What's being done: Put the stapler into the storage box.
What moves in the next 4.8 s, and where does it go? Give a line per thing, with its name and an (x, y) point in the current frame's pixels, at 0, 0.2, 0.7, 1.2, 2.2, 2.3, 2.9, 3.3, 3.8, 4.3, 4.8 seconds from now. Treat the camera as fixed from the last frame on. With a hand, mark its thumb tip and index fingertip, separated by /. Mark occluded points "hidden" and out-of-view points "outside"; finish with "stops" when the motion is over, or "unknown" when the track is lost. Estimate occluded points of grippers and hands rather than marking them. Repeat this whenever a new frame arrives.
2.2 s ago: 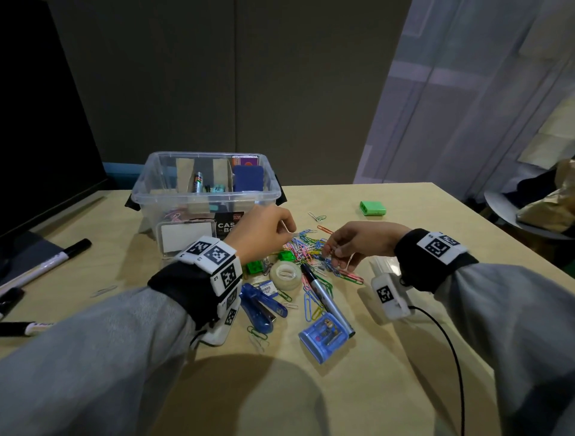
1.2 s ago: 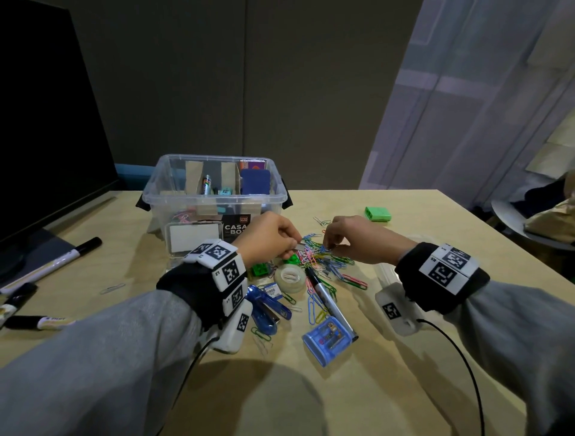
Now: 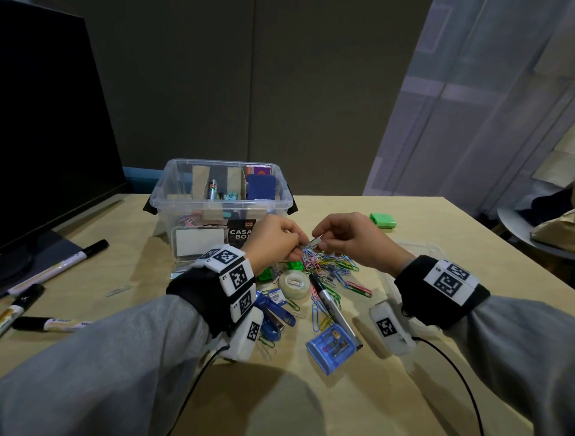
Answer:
silver staple strip: (303, 245) hidden hidden hidden (302, 240) (303, 240) (314, 230) (310, 233) (301, 247) (298, 249) (311, 247)
left hand: (292, 238)/(306, 244) (310, 239)/(310, 247) (310, 241)/(307, 245) (307, 240)/(302, 245) (301, 249)/(294, 241) (299, 247)/(293, 238) (314, 242)/(316, 234) (308, 239)/(310, 242) (293, 244)/(298, 243) (293, 247)/(297, 246) (309, 253)/(312, 243)
right hand: (321, 245)/(315, 238) (319, 245)/(314, 239) (316, 246)/(314, 246) (326, 254)/(322, 252) (313, 246)/(318, 254) (312, 248)/(319, 255) (317, 232)/(319, 240) (321, 237)/(324, 244) (326, 264)/(328, 262) (325, 236)/(318, 240) (325, 245)/(318, 242)

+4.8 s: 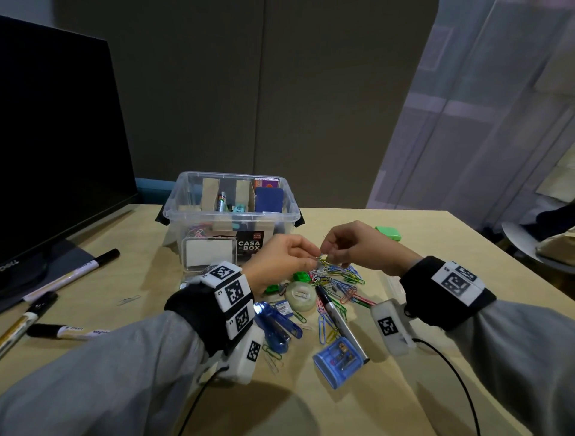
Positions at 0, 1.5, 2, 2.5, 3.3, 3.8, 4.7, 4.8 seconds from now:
silver staple strip: (318, 260) (304, 249) (255, 243) (209, 266) (199, 291) (200, 289) hidden hidden
left hand: (316, 265)/(319, 255) (296, 248)/(300, 246) (250, 244)/(255, 237) (208, 261)/(212, 259) (188, 301)/(197, 283) (188, 297)/(192, 289) (252, 222)/(254, 218) (260, 215)/(262, 206)
right hand: (332, 257)/(325, 255) (309, 255)/(307, 245) (255, 248)/(251, 239) (208, 266)/(210, 261) (213, 292)/(207, 290) (212, 291)/(206, 292) (325, 255)/(320, 259) (345, 258)/(336, 260)

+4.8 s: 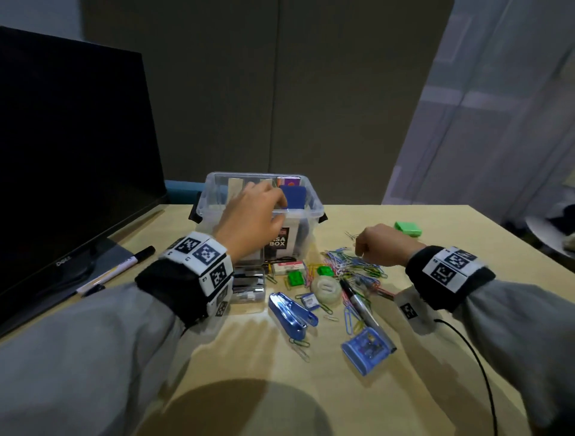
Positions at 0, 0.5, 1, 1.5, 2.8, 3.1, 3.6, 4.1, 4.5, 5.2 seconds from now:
bunch of colored paper clips: (359, 267) (359, 267) (351, 268) (366, 248) hidden hidden hidden hidden hidden hidden
tangle of colored paper clips: hidden (333, 263) (333, 263) (333, 263) (333, 263) (333, 263) (326, 255) (332, 262) (353, 236) (240, 155)
left hand: (287, 211)/(288, 203) (284, 209)/(278, 216) (285, 210)/(279, 215) (283, 210)/(280, 211) (201, 193)/(194, 195) (217, 194)/(213, 178) (217, 198)/(219, 186) (219, 197)/(223, 191) (218, 197)/(223, 193) (215, 207)/(192, 169)
right hand: (368, 252)/(358, 254) (364, 289)/(375, 266) (359, 277)/(360, 271) (374, 249)/(371, 250) (246, 184)/(242, 186) (352, 197)/(341, 193) (326, 267)/(314, 250) (337, 264)/(334, 261) (356, 235)/(356, 233) (256, 162)/(256, 162)

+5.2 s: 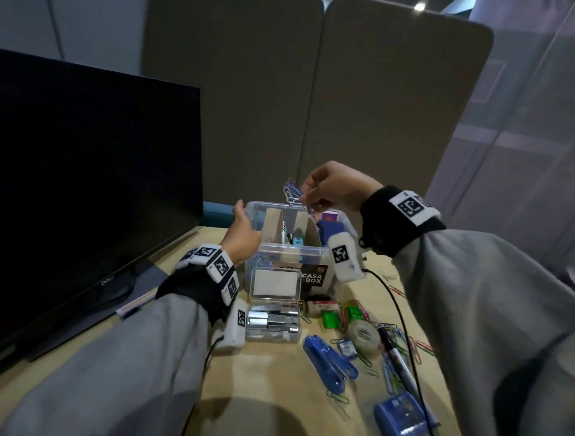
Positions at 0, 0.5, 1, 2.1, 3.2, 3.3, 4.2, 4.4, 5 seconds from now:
clear plastic storage box: (297, 248) (297, 248) (298, 249) (335, 251) (346, 250) stops
tangle of colored paper clips: (294, 194) (266, 216) hidden hidden hidden hidden hidden hidden hidden
small bunch of colored paper clips: hidden hidden hidden (357, 312) (357, 312) (357, 312) (362, 317) (361, 306) (359, 267)
left hand: (257, 239)/(237, 199) (254, 242)/(241, 200) (256, 238)/(249, 202) (301, 233)/(303, 216) (342, 320)/(351, 316) (339, 327)/(347, 321) (348, 316)/(362, 314) (346, 315)/(351, 310) (365, 270)/(363, 270)
right hand: (304, 199)/(304, 199) (275, 213)/(269, 216) (309, 217)/(297, 218) (373, 240)/(367, 246) (380, 243)/(372, 252) stops

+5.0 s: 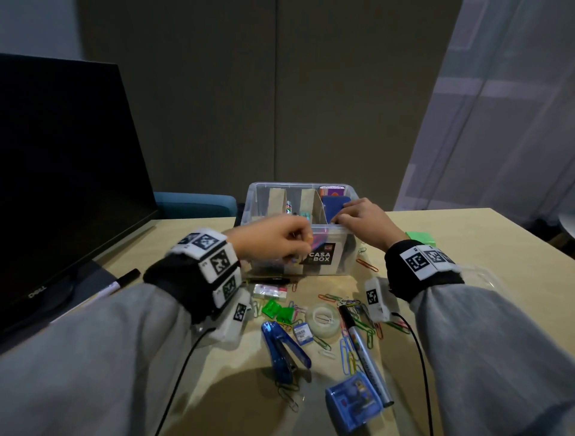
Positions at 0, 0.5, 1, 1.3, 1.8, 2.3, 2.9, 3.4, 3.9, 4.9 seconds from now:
handful of colored paper clips: (359, 310) (359, 310) (359, 310) (359, 310) (347, 305) (316, 298) (318, 302) (316, 300) (327, 261) hidden
left hand: (312, 248)/(309, 248) (279, 207)/(272, 199) (323, 281)/(326, 275) (348, 301)/(352, 286) (344, 306)/(351, 308) (299, 304)/(326, 292) (302, 306)/(321, 293) (307, 303)/(312, 296) (324, 266)/(324, 261) (310, 275)/(313, 273)

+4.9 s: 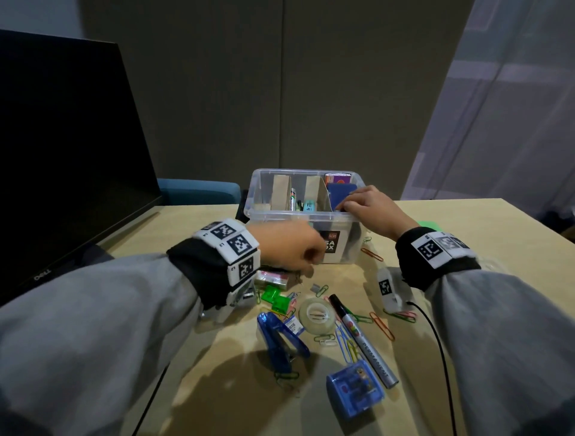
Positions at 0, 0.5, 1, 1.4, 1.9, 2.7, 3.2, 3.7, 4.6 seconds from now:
small silver staple piece: (315, 289) (314, 274) (312, 260) (263, 257) (236, 272) hidden hidden hidden hidden
left hand: (313, 263)/(316, 261) (315, 285)/(321, 282) (317, 271)/(321, 265) (265, 255)/(268, 252) (228, 264)/(233, 262) (247, 280)/(256, 276) (244, 285)/(251, 278) (256, 272)/(262, 272) (293, 306)/(295, 289)

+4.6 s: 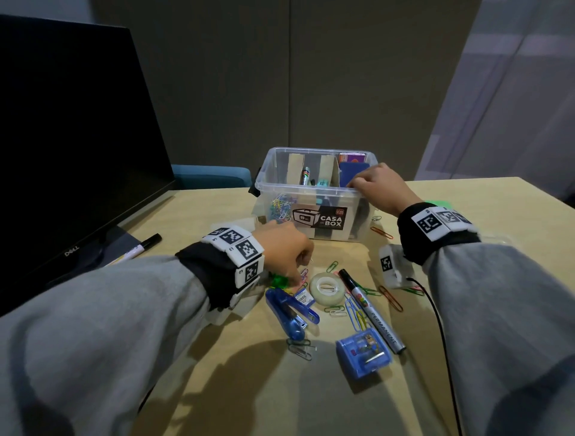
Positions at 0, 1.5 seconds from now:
left hand: (303, 280)/(305, 265) (288, 164)/(287, 164)

